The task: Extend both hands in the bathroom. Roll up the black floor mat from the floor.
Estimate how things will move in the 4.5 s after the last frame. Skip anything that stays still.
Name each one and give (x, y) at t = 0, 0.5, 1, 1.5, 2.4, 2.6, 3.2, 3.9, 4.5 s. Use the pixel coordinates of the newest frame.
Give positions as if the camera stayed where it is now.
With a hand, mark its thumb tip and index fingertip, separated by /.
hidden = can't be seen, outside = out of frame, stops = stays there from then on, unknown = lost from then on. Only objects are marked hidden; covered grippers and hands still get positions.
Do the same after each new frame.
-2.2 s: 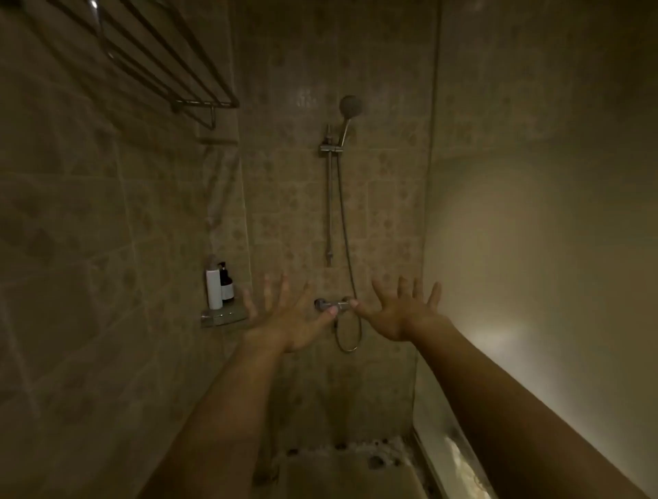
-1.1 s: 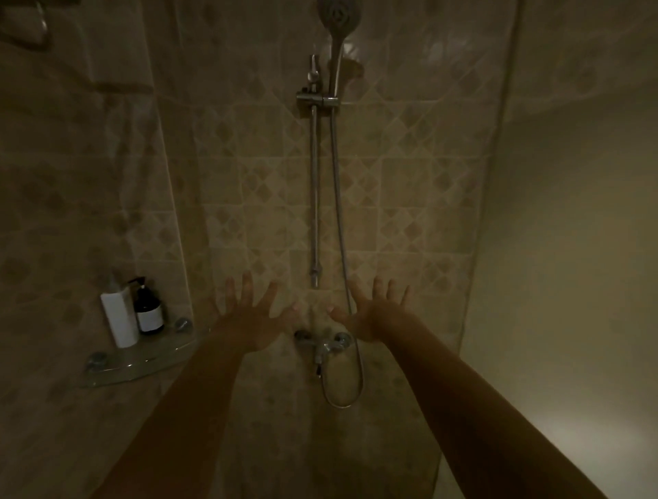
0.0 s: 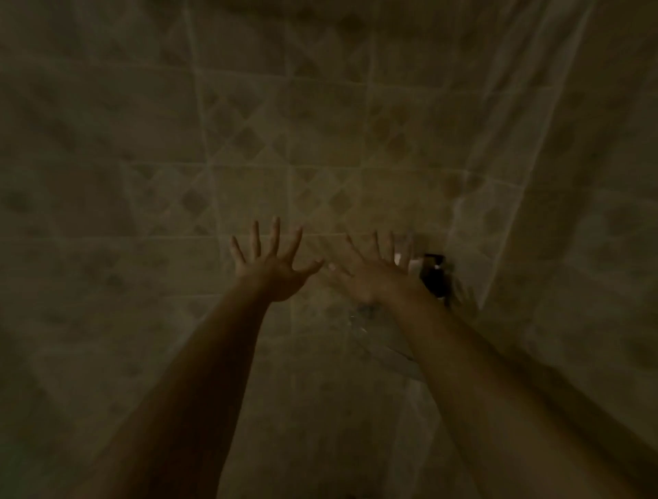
left hand: (326, 262)/(301, 224) (158, 323)/(95, 297) outside outside outside outside outside outside outside
right hand: (330, 265)/(347, 234) (162, 312)/(167, 271) outside outside outside outside outside outside outside

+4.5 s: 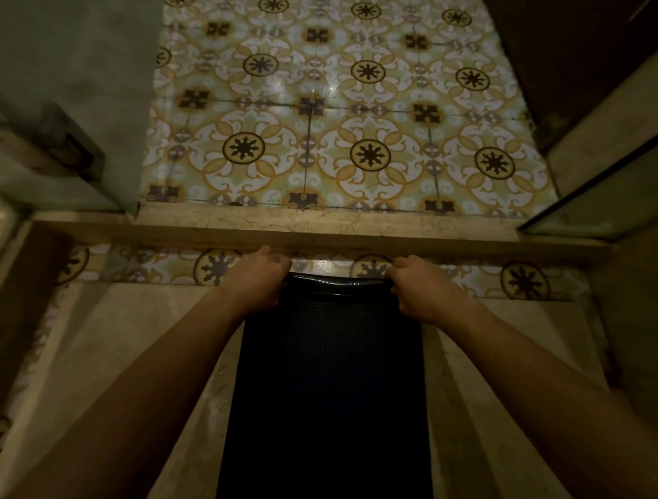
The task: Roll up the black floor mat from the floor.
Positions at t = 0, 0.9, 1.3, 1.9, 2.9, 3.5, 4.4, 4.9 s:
black floor mat: (330, 387) (333, 405) (335, 409) (333, 424) (335, 439) (334, 445) (334, 451) (333, 455)
left hand: (285, 282)/(284, 270) (285, 307)/(299, 278) (283, 307)/(294, 279) (285, 309)/(295, 285) (279, 314)/(284, 306) (272, 319)/(278, 313) (277, 326)/(289, 319) (282, 326)/(286, 323)
right hand: (397, 291)/(391, 278) (404, 311)/(390, 294) (406, 316)/(393, 299) (405, 319)/(395, 312) (402, 326)/(385, 313) (398, 324)/(385, 313) (396, 336)/(389, 320) (393, 342)/(387, 317)

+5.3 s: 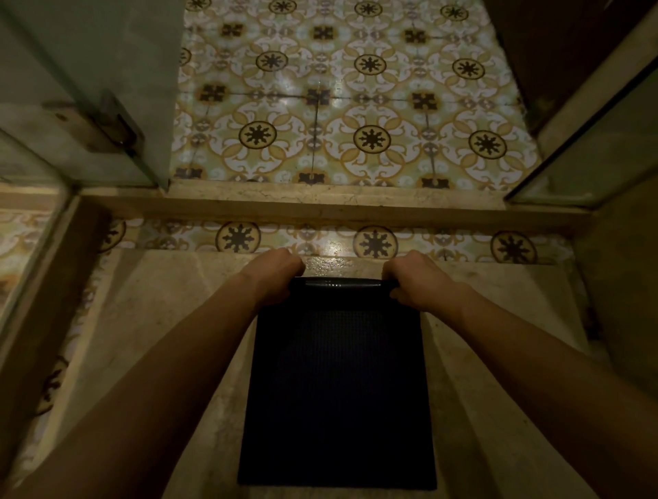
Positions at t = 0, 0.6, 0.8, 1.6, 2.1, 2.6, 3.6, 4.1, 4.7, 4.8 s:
black floor mat: (338, 381) (339, 385) (338, 384) (337, 390) (338, 394) (339, 395) (338, 400) (338, 403) stops
left hand: (288, 283)/(294, 280) (287, 292)/(292, 288) (284, 295)/(291, 289) (284, 310)/(290, 302) (284, 317)/(293, 311) (284, 319)/(294, 311) (282, 330)/(292, 318) (279, 335)/(289, 324) (277, 350)/(296, 322) (280, 351)/(297, 325)
right hand: (393, 290)/(387, 278) (393, 305)/(391, 288) (394, 305)/(390, 289) (400, 315)/(392, 302) (398, 326)/(394, 311) (398, 327)/(391, 311) (397, 337)/(392, 323) (397, 341)/(391, 319) (396, 351)/(387, 330) (396, 357)/(389, 336)

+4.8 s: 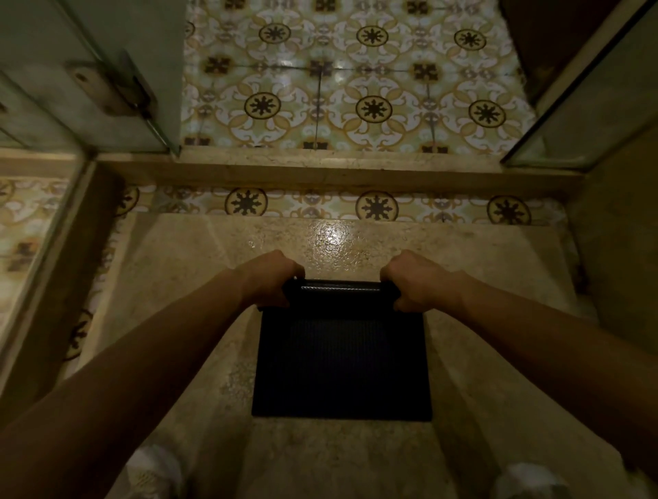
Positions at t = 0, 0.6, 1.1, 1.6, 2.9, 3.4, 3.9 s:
black floor mat: (342, 349) (349, 297) (349, 293) (349, 295) (351, 307) (351, 311) (352, 313)
left hand: (288, 298)/(304, 277) (297, 249)/(305, 236) (297, 250)/(303, 236) (303, 256)/(305, 243) (291, 277)/(307, 264) (294, 294)/(308, 270) (294, 301)/(305, 275)
right hand: (396, 303)/(390, 286) (402, 255)/(394, 244) (401, 227)/(406, 231) (398, 259)/(386, 239) (405, 284)/(396, 261) (410, 292)/(395, 270) (413, 301)/(402, 284)

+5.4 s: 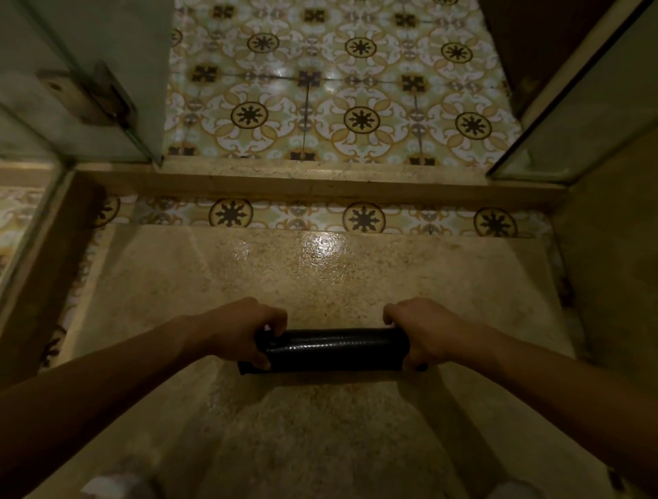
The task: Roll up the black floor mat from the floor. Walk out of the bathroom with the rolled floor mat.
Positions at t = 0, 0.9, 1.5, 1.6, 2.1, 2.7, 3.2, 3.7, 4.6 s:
black floor mat: (334, 350) (320, 324) hidden hidden hidden hidden hidden hidden outside
left hand: (269, 365)/(278, 334) (207, 348)/(230, 279) unknown
right hand: (406, 370)/(391, 326) (445, 364)/(434, 297) unknown

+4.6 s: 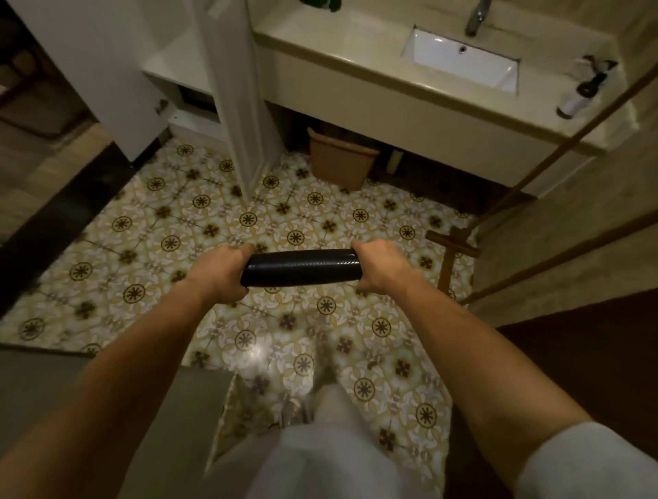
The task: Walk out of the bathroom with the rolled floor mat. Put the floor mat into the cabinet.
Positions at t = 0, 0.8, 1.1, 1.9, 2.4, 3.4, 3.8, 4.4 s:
black floor mat: (302, 268) (233, 148) (175, 119) (87, 29) outside outside (208, 24) (210, 23)
left hand: (244, 289)/(250, 257) (196, 179)/(190, 156) (142, 148)/(134, 128) (50, 49)/(46, 31) outside outside (190, 13)/(190, 21) (195, 16)/(193, 29)
right hand: (361, 280)/(356, 255) (284, 144)/(274, 130) (225, 115)/(216, 102) (136, 32)/(129, 21) outside outside (229, 27)/(233, 33) (229, 19)/(241, 30)

